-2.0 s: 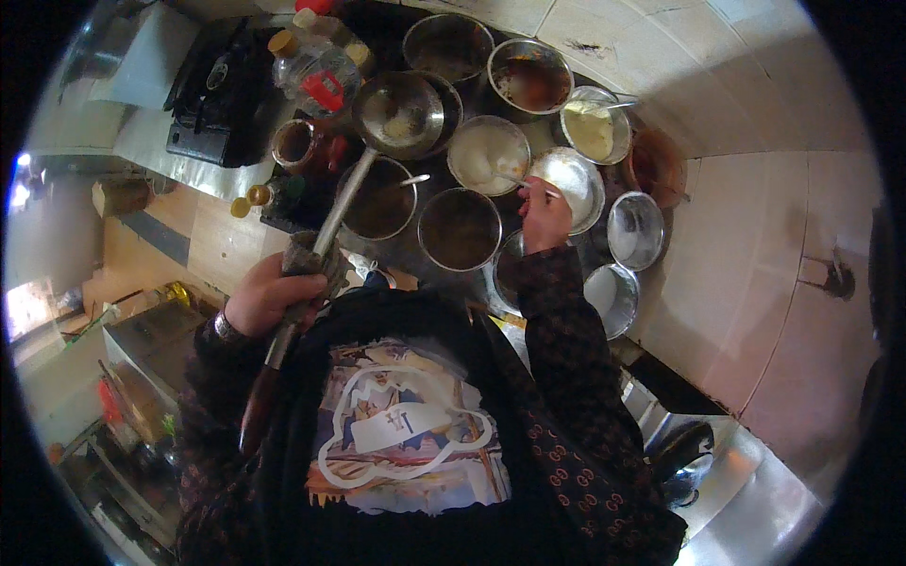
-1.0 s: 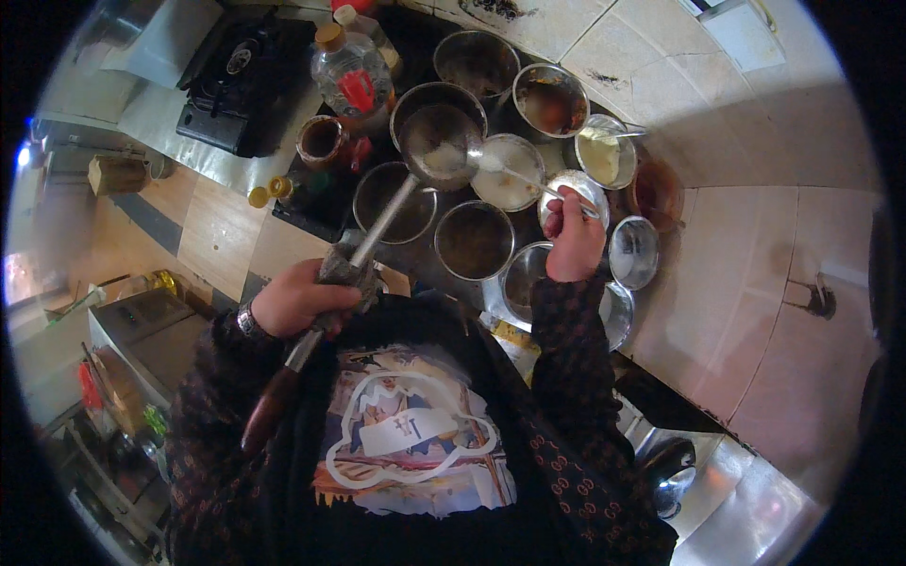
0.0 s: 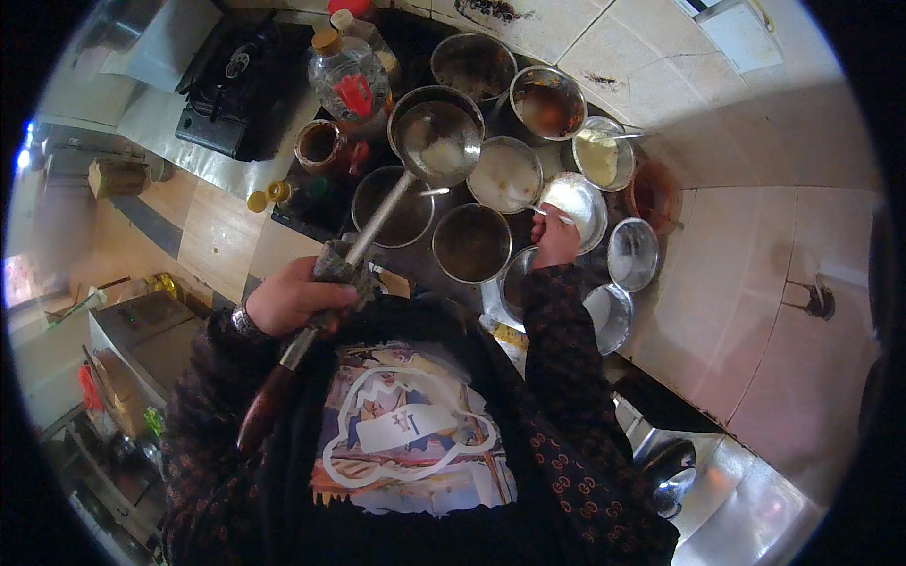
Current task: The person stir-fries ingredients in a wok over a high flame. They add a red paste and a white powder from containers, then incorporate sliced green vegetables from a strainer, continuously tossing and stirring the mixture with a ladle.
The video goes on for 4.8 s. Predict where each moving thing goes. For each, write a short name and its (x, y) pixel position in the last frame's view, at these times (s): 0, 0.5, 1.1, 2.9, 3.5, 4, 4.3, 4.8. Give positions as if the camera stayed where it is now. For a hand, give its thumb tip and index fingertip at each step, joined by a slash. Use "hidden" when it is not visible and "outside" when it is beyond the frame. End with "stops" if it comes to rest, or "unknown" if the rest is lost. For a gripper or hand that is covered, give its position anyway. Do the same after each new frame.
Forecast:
steel ladle with wooden handle: (374, 225) (387, 230) (385, 227) (481, 303) (592, 536) (628, 530) (631, 515) hidden
small metal seasoning spoon: (534, 208) (522, 202) (518, 197) hidden hidden hidden hidden hidden
grey cloth rag: (343, 269) (352, 274) (349, 271) (456, 365) (509, 406) (598, 533) (612, 517) (609, 506)
left hand: (352, 293)/(353, 297) (358, 295)/(361, 300) (358, 293)/(360, 297) (474, 345)/(480, 343) (518, 411)/(514, 411) (607, 533)/(595, 536) (603, 528)/(598, 523) (607, 515)/(598, 502)
right hand: (549, 205)/(541, 206) (537, 201)/(530, 201) (535, 196)/(528, 194) (449, 460)/(448, 412) (511, 541)/(539, 544) (585, 551)/(583, 542) (652, 535)/(647, 528) (763, 348)/(769, 344)

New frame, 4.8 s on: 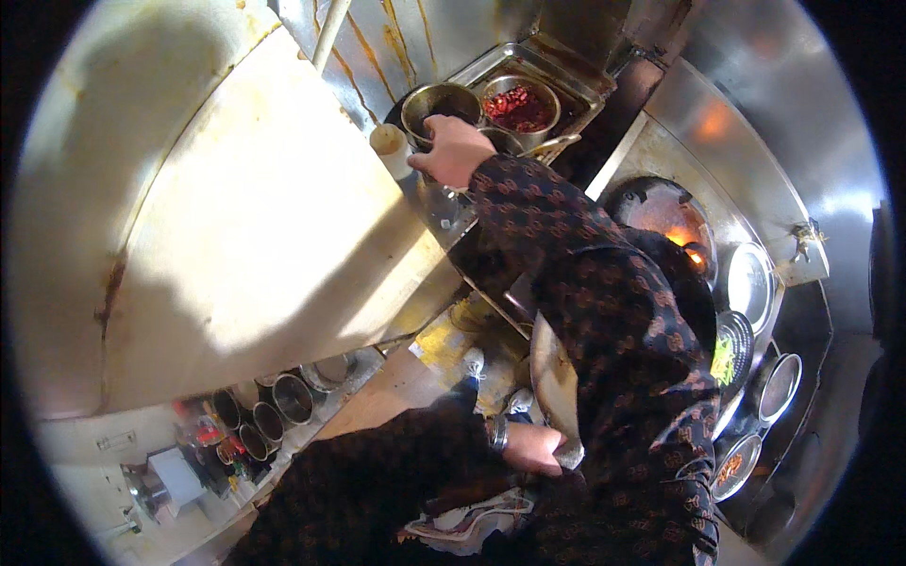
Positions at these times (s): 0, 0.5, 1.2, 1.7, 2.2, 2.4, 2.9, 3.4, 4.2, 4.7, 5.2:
steel ladle with wooden handle: hidden hidden (627, 425) (604, 454) (585, 452) (581, 445) (582, 450) (584, 452) (579, 428) (582, 383) (576, 418)
grey cloth rag: (569, 453) (546, 441) (557, 448) (547, 442) (534, 441) (530, 435) (529, 438) (530, 440) (523, 424) (524, 397) (514, 451)
squeeze bottle of dark sauce: (392, 150) (394, 123) (755, 404) (653, 442) (655, 445) (658, 448) (662, 460) (662, 465) (690, 494) (770, 409) (460, 93)
left hand: (560, 474)/(554, 461) (541, 463)/(538, 459) (570, 441)/(573, 446) (542, 463)/(532, 463) (530, 462)/(521, 462) (525, 457)/(517, 458) (527, 457)/(519, 459) (528, 458)/(519, 460) (518, 441)/(508, 435) (509, 407)/(507, 392) (513, 476)/(515, 455)
right hand: (413, 160)/(432, 128) (381, 144)/(399, 120) (712, 425)/(740, 393) (639, 465)/(664, 454) (646, 470)/(668, 460) (649, 470)/(673, 461) (655, 482)/(677, 476) (654, 488)/(677, 480) (664, 505)/(696, 485) (754, 413)/(781, 360) (431, 107)/(472, 53)

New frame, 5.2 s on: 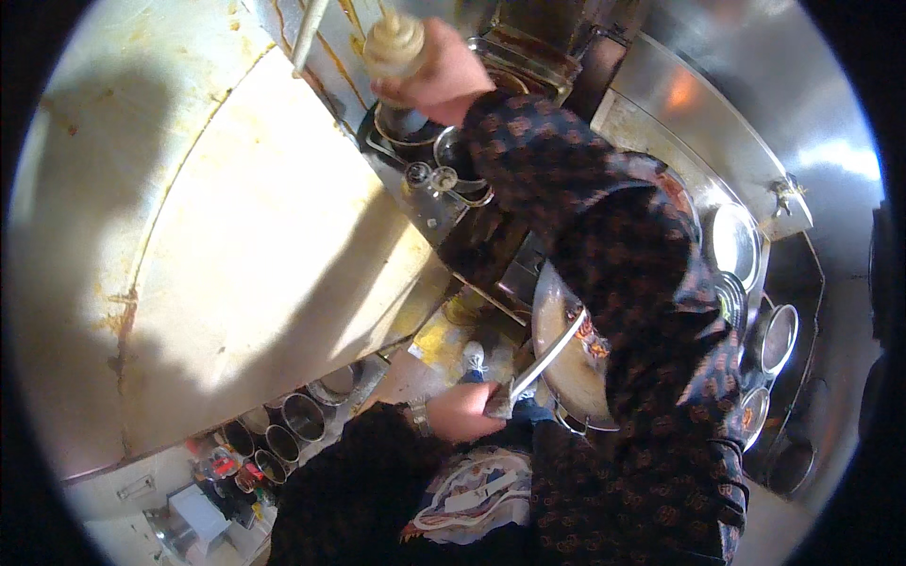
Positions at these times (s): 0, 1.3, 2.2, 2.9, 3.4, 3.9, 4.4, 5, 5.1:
steel ladle with wooden handle: (549, 354) (657, 427) (703, 376) (696, 301) stops
grey cloth rag: (500, 402) (528, 421) (554, 398) (583, 271) hidden hidden hidden hidden hidden
large black wok: (587, 340) (587, 340) (661, 329) (688, 231) (697, 228) stops
squeeze bottle of dark sauce: (398, 68) (353, 164) stops
wire mesh strainer: (753, 417) (753, 417) (753, 417) (753, 417) (773, 398) (691, 205) (675, 190) (762, 421) (753, 423)
fried meat strips: (733, 419) (733, 419) (733, 419) (733, 419) (770, 404) (691, 212) (671, 216) stops
left hand: (501, 427)/(502, 407) (531, 403)/(541, 421) (560, 381)/(559, 384) (593, 253)/(592, 259) (454, 337)/(447, 331) (468, 368)/(460, 368) (447, 390)/(437, 391) (481, 340)/(462, 344) (478, 337)/(459, 343)
right hand: (382, 85)/(413, 38) (650, 484)/(661, 450) (698, 451)/(704, 413) (668, 370)/(668, 361) (696, 472)/(693, 473) (714, 384)/(731, 349) (719, 349)/(729, 313) (687, 477)/(689, 476) (682, 479)/(688, 478)

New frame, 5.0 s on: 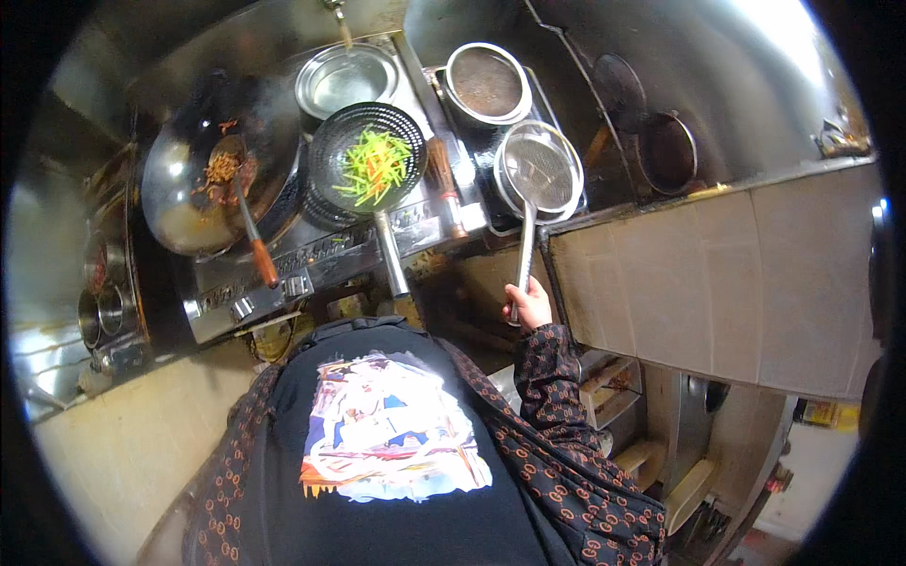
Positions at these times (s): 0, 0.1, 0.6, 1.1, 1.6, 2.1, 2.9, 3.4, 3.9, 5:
steel ladle with wooden handle: (246, 212) (246, 212) (247, 202) (262, 163) (243, 200) (251, 213) (329, 202) (352, 248) (440, 215) (342, 275)
grey cloth rag: hidden hidden hidden hidden hidden (266, 243) (276, 327) (290, 370) hidden (273, 397)
large black wok: (222, 167) (222, 167) (222, 167) (222, 167) (222, 167) (222, 167) (245, 219) (269, 261) (302, 265) (302, 265)
black perforated strainer: (368, 158) (368, 158) (368, 158) (368, 158) (368, 158) (368, 158) (368, 158) (368, 158) (393, 144) (239, 243)
sliced green vegetables: (374, 166) (374, 166) (374, 166) (374, 166) (374, 166) (374, 166) (374, 166) (374, 166) (393, 151) (286, 270)
fried meat strips: (222, 168) (222, 168) (222, 168) (244, 178) (221, 160) (226, 144) (254, 229) (287, 265) (313, 262) hidden
left hand: (271, 363)/(270, 377) (268, 364)/(267, 379) (298, 406)/(305, 419) (301, 417)/(306, 425) (290, 401)/(288, 399) (246, 229)/(267, 238) (273, 319)/(275, 317) (299, 367)/(307, 370) (407, 226)/(424, 233) (299, 398)/(299, 401)
right hand: (504, 290)/(509, 285) (505, 294)/(517, 284) (292, 215)/(292, 230) (341, 199)/(326, 171) (333, 228)/(316, 199) (358, 243)/(337, 210) (411, 251)/(398, 218) (405, 307)/(389, 274) (464, 305)/(447, 265) (449, 270)/(425, 254)

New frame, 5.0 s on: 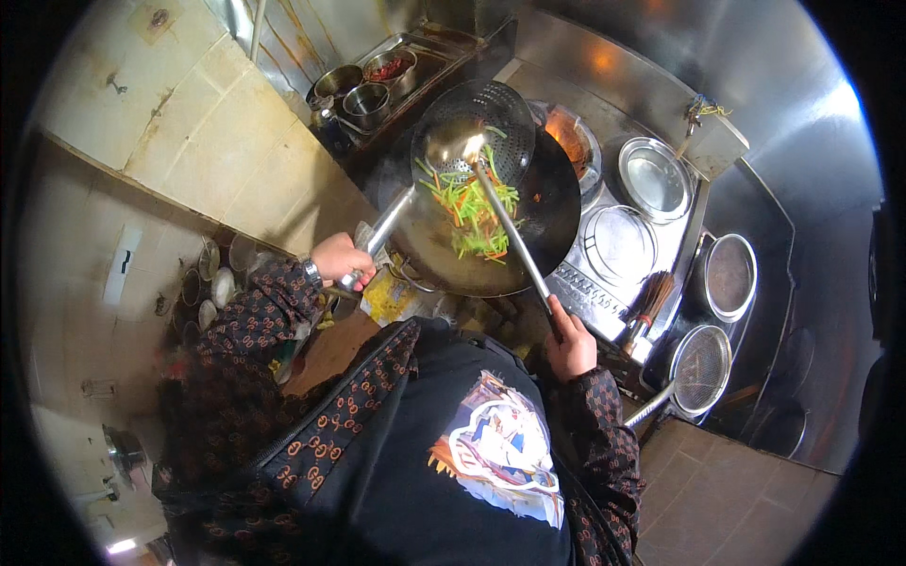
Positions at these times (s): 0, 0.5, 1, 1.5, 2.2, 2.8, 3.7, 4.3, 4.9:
steel ladle with wooden handle: (507, 226) (530, 253) (538, 241) (545, 281) (682, 369) (548, 330) (554, 312) (593, 228) (617, 256)
grey cloth rag: (362, 243) (356, 233) (353, 228) (360, 213) (669, 387) (485, 339) (451, 321) (523, 289) (500, 315)
large black wok: (478, 205) (478, 205) (478, 205) (478, 205) (478, 205) (478, 205) (504, 226) (554, 189) (551, 210)
black perforated strainer: (474, 141) (457, 124) (460, 127) (476, 107) (723, 368) (730, 396) stops
sliced green vegetables: (474, 207) (494, 235) (494, 235) (494, 235) (494, 235) (494, 235) (494, 229) (562, 196) (552, 206)
left hand: (372, 269)/(369, 271) (361, 256)/(359, 259) (357, 249)/(354, 252) (367, 235)/(366, 234) (680, 385)/(673, 394) (493, 340)/(497, 356) (456, 305)/(452, 309) (520, 267)/(522, 275) (505, 300)/(509, 306)
right hand: (562, 344)/(563, 310) (562, 339)/(564, 308) (580, 344)/(582, 313) (576, 398)/(585, 365) (564, 463)/(589, 446) (573, 429)/(583, 392) (609, 412)/(606, 373) (604, 314)/(617, 277) (642, 382)/(655, 335)

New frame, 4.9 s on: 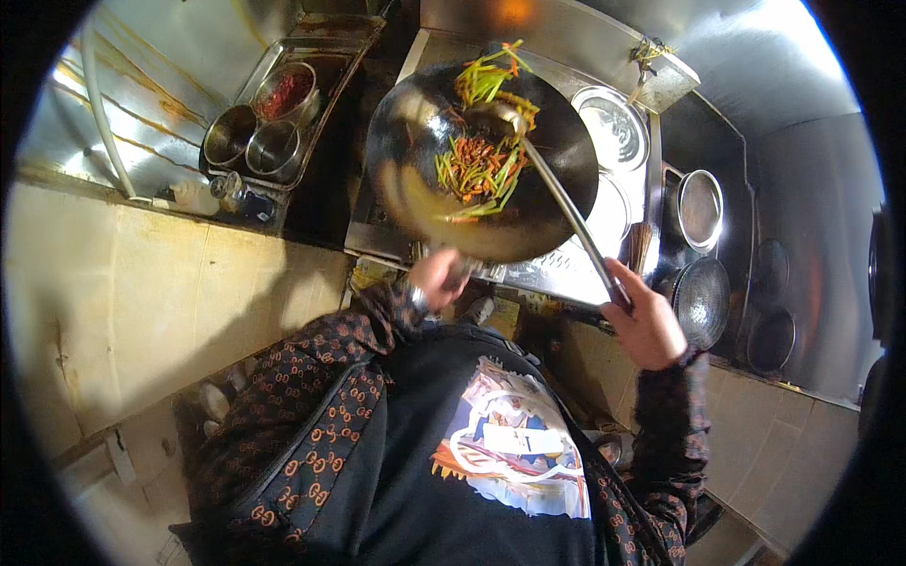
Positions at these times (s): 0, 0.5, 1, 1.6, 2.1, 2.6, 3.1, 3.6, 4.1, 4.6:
steel ladle with wooden handle: (556, 191) (552, 223) (558, 223) (528, 197) (528, 193) (558, 178) (517, 142) (499, 191) (552, 198) (553, 215)
grey cloth rag: (457, 272) (463, 259) (464, 232) (474, 213) (475, 217) (469, 205) (460, 203) (457, 252) (460, 272) (457, 275)
large black wok: (481, 160) (483, 157) (486, 146) (494, 133) (492, 130) (495, 127) (492, 124) (476, 157) stops
sliced green vegetables: (481, 156) (496, 137) (490, 130) (484, 136) (481, 139) (484, 133) (482, 129) (477, 144) (494, 129) (499, 104)
left hand: (457, 256)/(463, 261) (463, 239)/(468, 245) (462, 223)/(465, 228) (480, 208)/(482, 213) (478, 207)/(480, 213) (477, 193)/(473, 199) (466, 197)/(466, 206) (467, 221)/(466, 227) (461, 267)/(463, 270) (457, 257)/(463, 257)
right hand: (609, 305)/(611, 259) (617, 330)/(614, 289) (630, 327)/(622, 287) (575, 272)/(570, 235) (576, 267)/(572, 232) (596, 244)/(590, 215) (541, 218)/(544, 179) (545, 267)/(540, 218) (597, 317)/(602, 273) (609, 336)/(611, 292)

